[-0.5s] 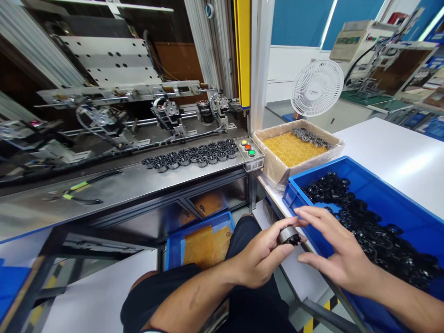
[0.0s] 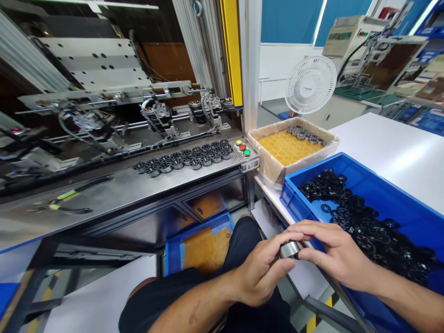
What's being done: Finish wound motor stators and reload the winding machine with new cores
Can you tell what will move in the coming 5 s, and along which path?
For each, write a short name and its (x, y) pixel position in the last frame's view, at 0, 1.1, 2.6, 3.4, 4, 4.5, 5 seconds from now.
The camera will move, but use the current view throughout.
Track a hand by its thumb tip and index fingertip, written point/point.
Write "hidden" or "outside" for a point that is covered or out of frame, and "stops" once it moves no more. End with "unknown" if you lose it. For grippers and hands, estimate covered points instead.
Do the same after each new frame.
green and black cutting pliers: (62, 202) (62, 202) (65, 199) outside outside outside outside
left hand: (291, 263)/(307, 237) (176, 182)/(168, 162) unknown

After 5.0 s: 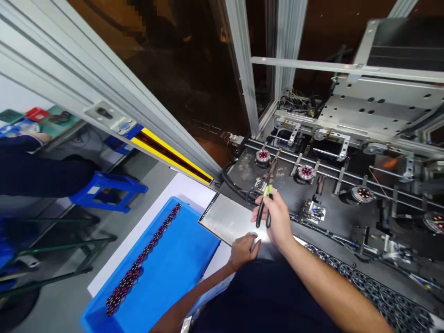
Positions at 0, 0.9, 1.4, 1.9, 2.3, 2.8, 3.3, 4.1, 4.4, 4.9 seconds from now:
green and black cutting pliers: (266, 197) (295, 191) (354, 221) (357, 217) (361, 220) outside (437, 256) (283, 257) (276, 243) (277, 238)
right hand: (263, 198)/(263, 189) (292, 184)/(286, 185) (353, 229)/(343, 219) (363, 221)/(353, 217) (364, 228)/(354, 226) outside/(441, 259) outside/(432, 253) (289, 274)/(280, 254) (274, 257)/(274, 245) (333, 236)/(327, 218)

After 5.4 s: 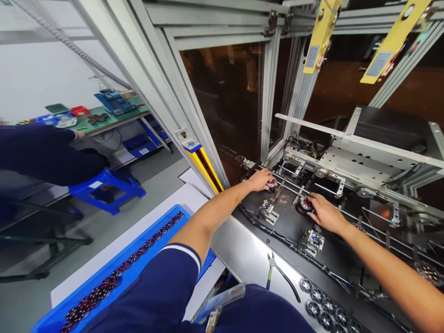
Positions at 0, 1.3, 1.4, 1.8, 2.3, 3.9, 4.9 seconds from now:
red-wire wound stator: (271, 183) (271, 183) (269, 179) (231, 243) hidden (236, 240) (236, 240)
red-wire wound stator: (307, 203) (313, 238) (301, 264) (251, 255) (246, 246) stops
copper-wire wound stator: (357, 233) (357, 233) (357, 233) (357, 233) (357, 233) (361, 236) (391, 331)
copper-wire wound stator: (427, 273) (427, 273) (427, 273) (427, 273) (427, 273) (417, 270) (423, 270)
left hand: (270, 187)/(272, 180) (276, 183)/(277, 178) (275, 182)/(275, 178) (236, 250)/(235, 248) (264, 243)/(268, 234) (365, 240)/(364, 239) outside/(408, 324)
right hand: (309, 211)/(307, 202) (312, 245)/(311, 248) (303, 273)/(302, 274) (246, 262)/(247, 260) (345, 296)/(335, 278) (412, 273)/(412, 265) (420, 266)/(421, 266)

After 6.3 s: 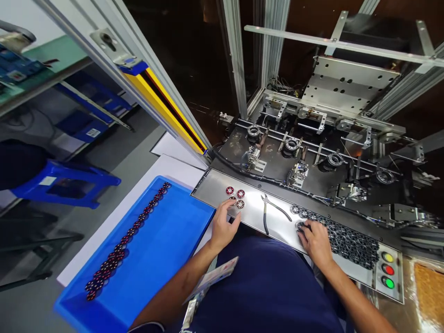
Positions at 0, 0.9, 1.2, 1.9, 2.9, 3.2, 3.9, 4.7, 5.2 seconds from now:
unwound stator core with black insulator: (302, 228) (284, 215) (281, 215) (264, 215) (253, 131) stops
left hand: (239, 214)/(236, 204) (279, 216)/(283, 202) (275, 217)/(275, 206) (268, 229)/(270, 208) (221, 196)/(213, 189) (221, 196)/(214, 189) (220, 195)/(213, 189) (247, 215)/(246, 209) (287, 227)/(285, 219)
right hand: (302, 232)/(301, 228) (282, 223)/(279, 209) (282, 218)/(278, 210) (271, 218)/(268, 228) (251, 132)/(250, 129) (251, 132)/(251, 129) (252, 134)/(252, 129) (307, 197)/(297, 182) (307, 238)/(304, 231)

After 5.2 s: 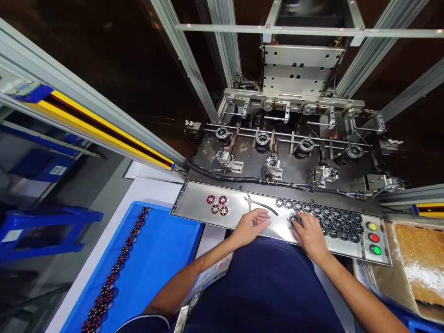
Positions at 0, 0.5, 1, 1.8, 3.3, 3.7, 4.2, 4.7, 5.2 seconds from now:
unwound stator core with black insulator: (296, 220) (279, 220) (247, 205) (247, 176) (263, 140) stops
unwound stator core with black insulator: hidden hidden hidden hidden hidden hidden (315, 231) (278, 228) (241, 229)
left hand: (269, 222)/(268, 214) (256, 219)/(255, 206) (233, 216)/(241, 198) (229, 210)/(225, 189) (197, 211)/(195, 206) (224, 220)/(223, 212) (261, 223)/(261, 215) (271, 223)/(275, 217) (247, 228)/(249, 213)
right hand: (294, 227)/(290, 221) (280, 223)/(276, 220) (247, 215)/(233, 206) (246, 170)/(246, 178) (272, 140)/(261, 138) (269, 141)/(257, 134) (313, 236)/(307, 231) (278, 230)/(273, 223) (259, 228)/(249, 218)

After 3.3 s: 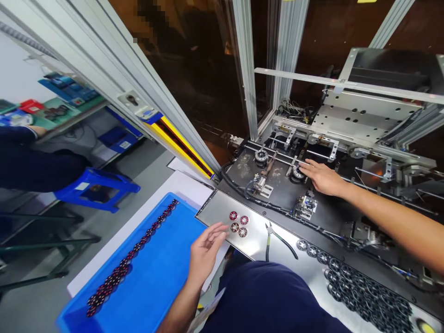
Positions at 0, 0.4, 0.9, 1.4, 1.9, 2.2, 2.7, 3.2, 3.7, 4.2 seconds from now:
unwound stator core with black insulator: hidden hidden (346, 307) (309, 296) (282, 299) (294, 328) (358, 193) (348, 192) (347, 190) (350, 194)
left hand: (224, 233)/(222, 224) (247, 252)/(245, 241) (281, 268)/(281, 256) (297, 279)/(299, 268) (278, 286)/(277, 261) (286, 321)/(289, 285) (262, 248)/(259, 226) (260, 246)/(257, 233) (289, 258)/(292, 246) (299, 256)/(299, 248)
right hand: (309, 177)/(298, 171) (308, 180)/(297, 169) (338, 308)/(331, 297) (300, 287)/(296, 277) (286, 285)/(281, 274) (294, 313)/(285, 316) (345, 192)/(343, 199) (349, 192)/(347, 198) (342, 195)/(341, 194) (367, 201)/(346, 191)

